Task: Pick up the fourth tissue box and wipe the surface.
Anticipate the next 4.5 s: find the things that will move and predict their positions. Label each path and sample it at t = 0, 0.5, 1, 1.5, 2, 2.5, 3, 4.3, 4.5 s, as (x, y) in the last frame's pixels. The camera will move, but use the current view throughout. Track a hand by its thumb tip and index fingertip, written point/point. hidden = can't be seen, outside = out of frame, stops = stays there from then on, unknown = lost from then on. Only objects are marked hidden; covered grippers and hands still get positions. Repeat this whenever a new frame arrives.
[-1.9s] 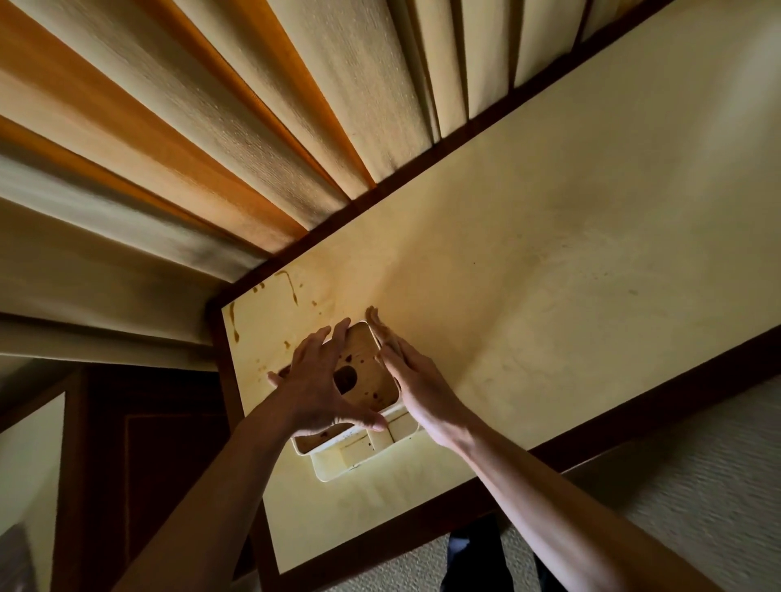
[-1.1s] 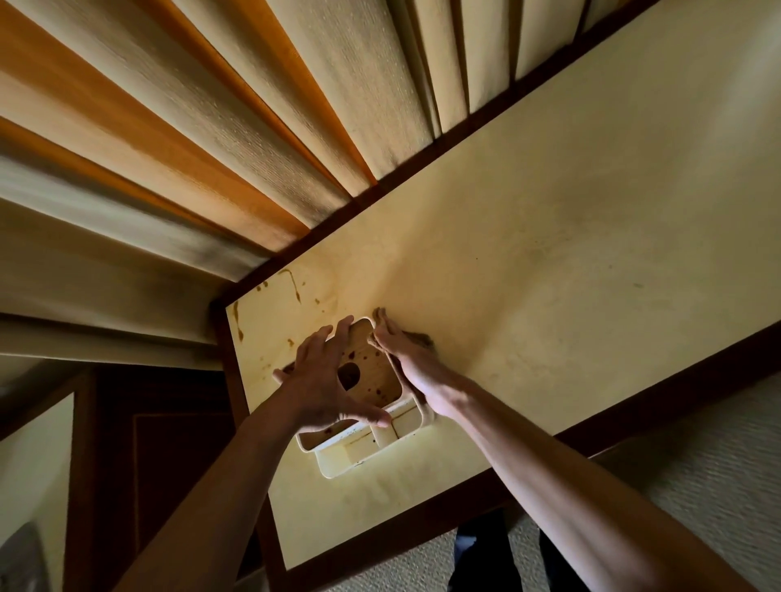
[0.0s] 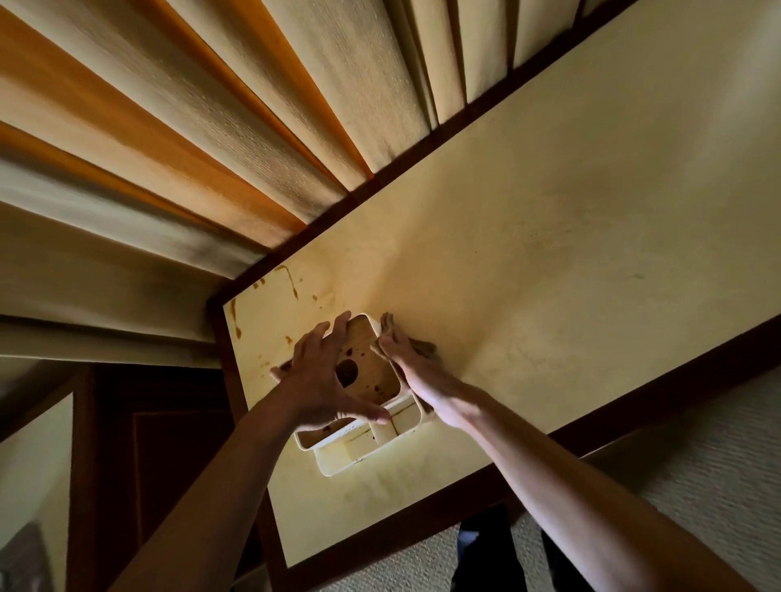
white tissue box with wooden lid: (350, 392) (349, 393) (348, 391) (344, 389) (326, 389) stops
brown cleaning cloth: (405, 347) (380, 323) (422, 375) (428, 352) (410, 331) (406, 373) (399, 355) (386, 339) (373, 324)
left hand: (388, 418)/(345, 310) (388, 417)/(344, 310) (387, 417)/(342, 306) (372, 410)/(316, 317) (344, 355)/(250, 368) (355, 456)/(311, 324) (353, 455)/(308, 329) (356, 451)/(309, 326) (357, 450)/(310, 326)
right hand: (376, 333)/(375, 336) (374, 336)/(365, 310) (399, 357)/(387, 367) (439, 340)/(420, 341) (417, 327)/(396, 328) (400, 372)/(383, 389) (369, 346)/(376, 317) (360, 329)/(366, 300) (357, 329)/(349, 301)

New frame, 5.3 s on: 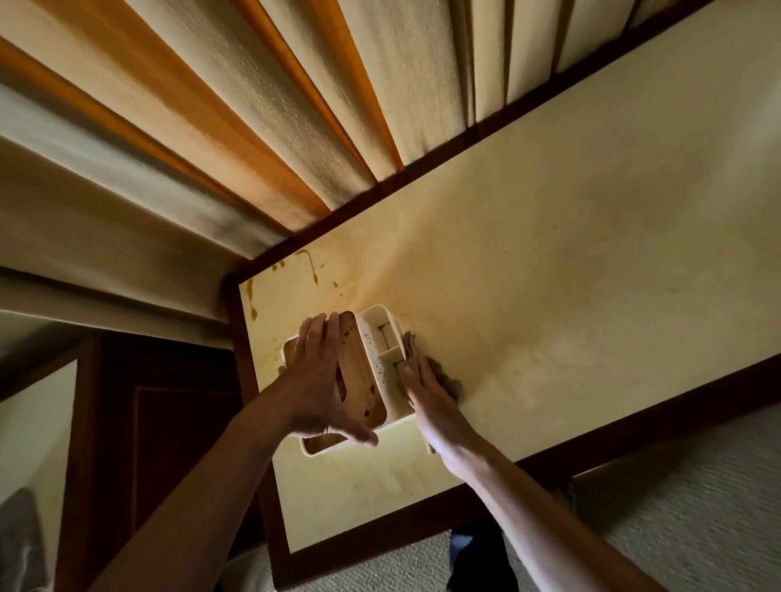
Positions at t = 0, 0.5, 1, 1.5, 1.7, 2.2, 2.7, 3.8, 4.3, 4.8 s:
brown cleaning cloth: (432, 377) (384, 307) (418, 356) (402, 352) (363, 325) (379, 347) (382, 355) (380, 356) (410, 361) (382, 398)
left hand: (381, 439)/(336, 312) (379, 441)/(335, 313) (380, 441)/(335, 312) (359, 447)/(329, 309) (354, 453)/(319, 309) (355, 447)/(321, 312) (357, 448)/(321, 312) (357, 450)/(321, 314) stops
right hand: (406, 360)/(415, 330) (386, 316)/(376, 294) (399, 360)/(405, 321) (406, 343)/(388, 349) (367, 312)/(353, 338) (364, 331)/(359, 333) (367, 336)/(359, 344) (371, 337)/(352, 346) (412, 345)/(394, 348) (378, 376)/(361, 394)

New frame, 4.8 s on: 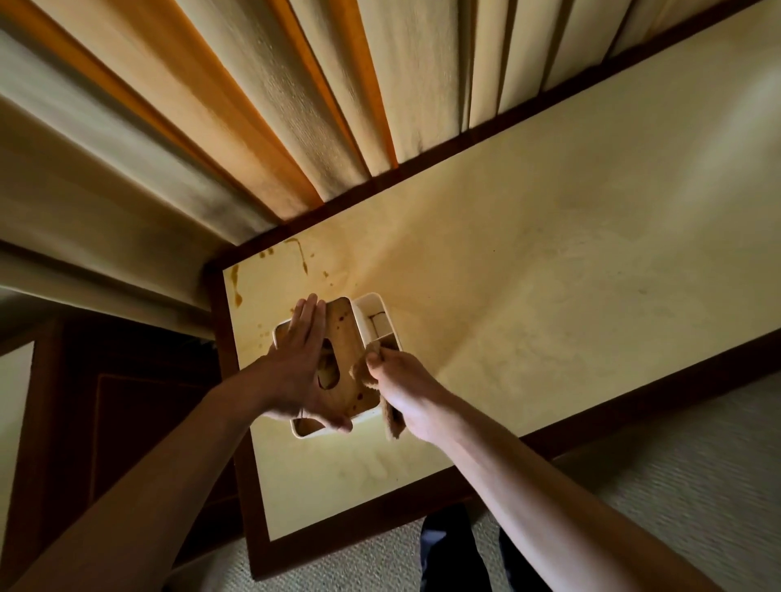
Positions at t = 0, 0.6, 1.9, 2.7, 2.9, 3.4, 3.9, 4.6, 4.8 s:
white tissue box with wooden lid: (339, 364) (339, 363) (341, 364) (316, 367) (312, 377) (315, 384) (312, 380) stops
brown cleaning cloth: (377, 381) (375, 372) (383, 355) (422, 334) (420, 347) (393, 389) (374, 362) (360, 352) (378, 383)
left hand: (354, 435)/(319, 296) (354, 436)/(319, 296) (357, 432)/(323, 297) (362, 366)/(251, 335) (360, 355)/(232, 369) (355, 442)/(304, 326) (345, 435)/(306, 323) stops
right hand: (373, 360)/(357, 377) (377, 352)/(361, 375) (375, 358)/(360, 371) (434, 322)/(412, 315) (426, 334)/(410, 329) (387, 370)/(366, 361) (342, 351)/(355, 336) (346, 369)/(334, 355) (350, 383)/(345, 368)

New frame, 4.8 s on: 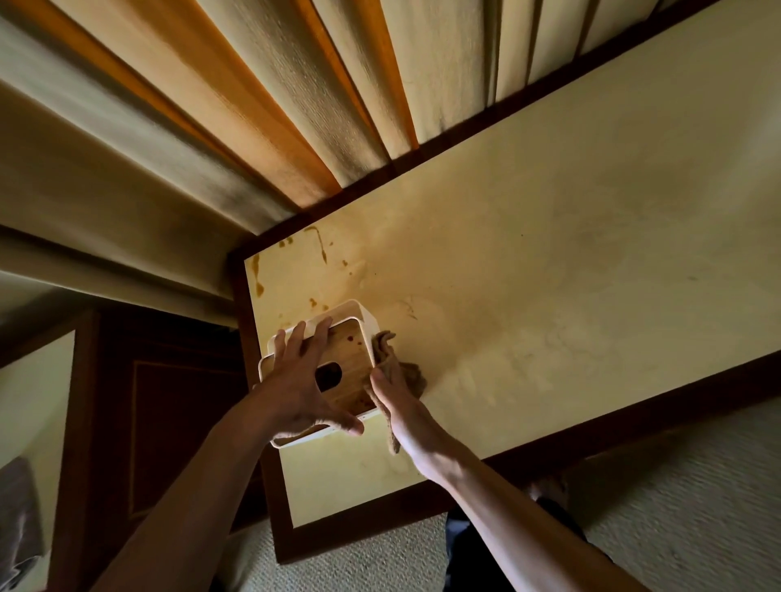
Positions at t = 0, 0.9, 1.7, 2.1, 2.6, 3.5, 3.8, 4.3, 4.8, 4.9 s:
brown cleaning cloth: (398, 376) (370, 328) (383, 321) (366, 319) (397, 372) (404, 340) (410, 337) (408, 343) (378, 371) (380, 361)
left hand: (363, 428)/(323, 315) (367, 429)/(327, 314) (365, 428)/(326, 314) (366, 427)/(327, 313) (367, 427)/(325, 312) (359, 395)/(275, 326) (360, 357)/(253, 342) (352, 340)/(255, 328) (346, 436)/(310, 306) (346, 438)/(310, 307)
right hand: (368, 376)/(363, 360) (362, 346)/(357, 314) (346, 312)/(347, 318) (356, 336)/(353, 313) (369, 371)/(368, 386) (415, 333)/(395, 327) (427, 327)/(410, 314) (424, 333)/(412, 319) (365, 347)/(356, 377) (356, 340)/(350, 359)

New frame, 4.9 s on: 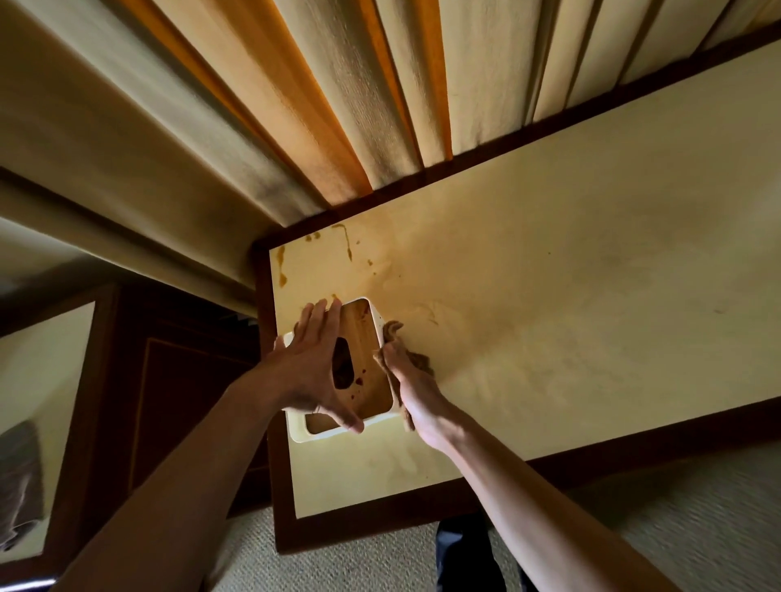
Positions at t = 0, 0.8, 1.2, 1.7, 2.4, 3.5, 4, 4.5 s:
brown cleaning cloth: (402, 361) (392, 342) (406, 360) (378, 308) (409, 367) (409, 374) (406, 367) (408, 350)
left hand: (364, 433)/(338, 301) (369, 429)/(338, 299) (369, 428)/(339, 299) (370, 428)/(338, 298) (370, 429)/(338, 299) (370, 430)/(338, 301) (345, 438)/(331, 302) (335, 439)/(318, 308)
right hand: (381, 338)/(371, 356) (383, 361)/(369, 346) (382, 344)/(375, 364) (372, 318)/(357, 306) (378, 347)/(393, 331) (388, 366)/(375, 378) (415, 345)/(391, 359) (412, 329)/(396, 322)

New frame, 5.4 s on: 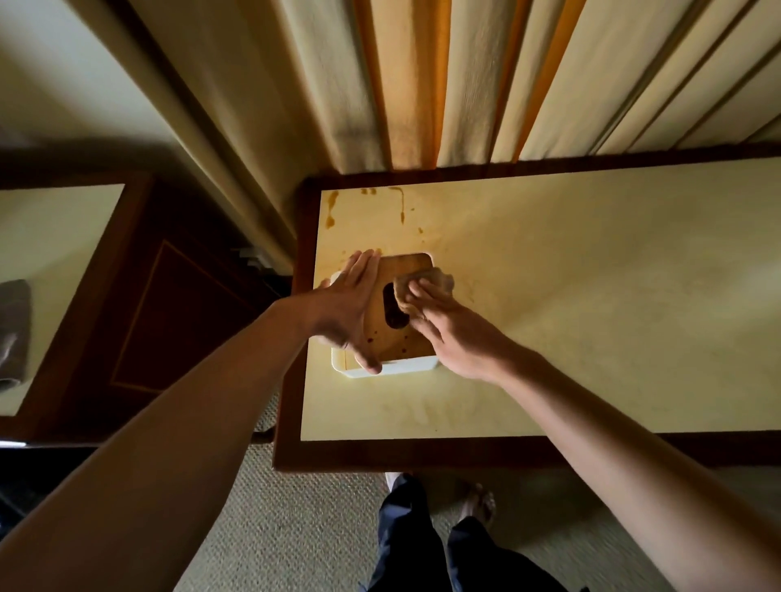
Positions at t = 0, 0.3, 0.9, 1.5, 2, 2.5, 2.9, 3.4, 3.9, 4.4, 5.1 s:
brown cleaning cloth: (422, 287) (430, 336) (420, 268) (430, 335) (418, 268) (460, 293) (468, 278) (468, 260) (422, 259) (428, 284) (421, 261)
left hand: (380, 373)/(377, 250) (380, 374)/(376, 251) (380, 373)/(381, 252) (380, 373)/(381, 253) (380, 373)/(384, 253) (396, 365)/(368, 250) (436, 324)/(335, 271) (452, 305)/(328, 293) (381, 345)/(368, 251) stops
right hand: (416, 319)/(407, 291) (427, 372)/(414, 334) (418, 296)/(407, 260) (427, 374)/(413, 335) (415, 293)/(404, 264) (475, 260)/(451, 264) (486, 258)/(468, 258) (481, 252)/(467, 255) (416, 281)/(407, 254) (421, 314)/(412, 282) (416, 287)/(407, 253)

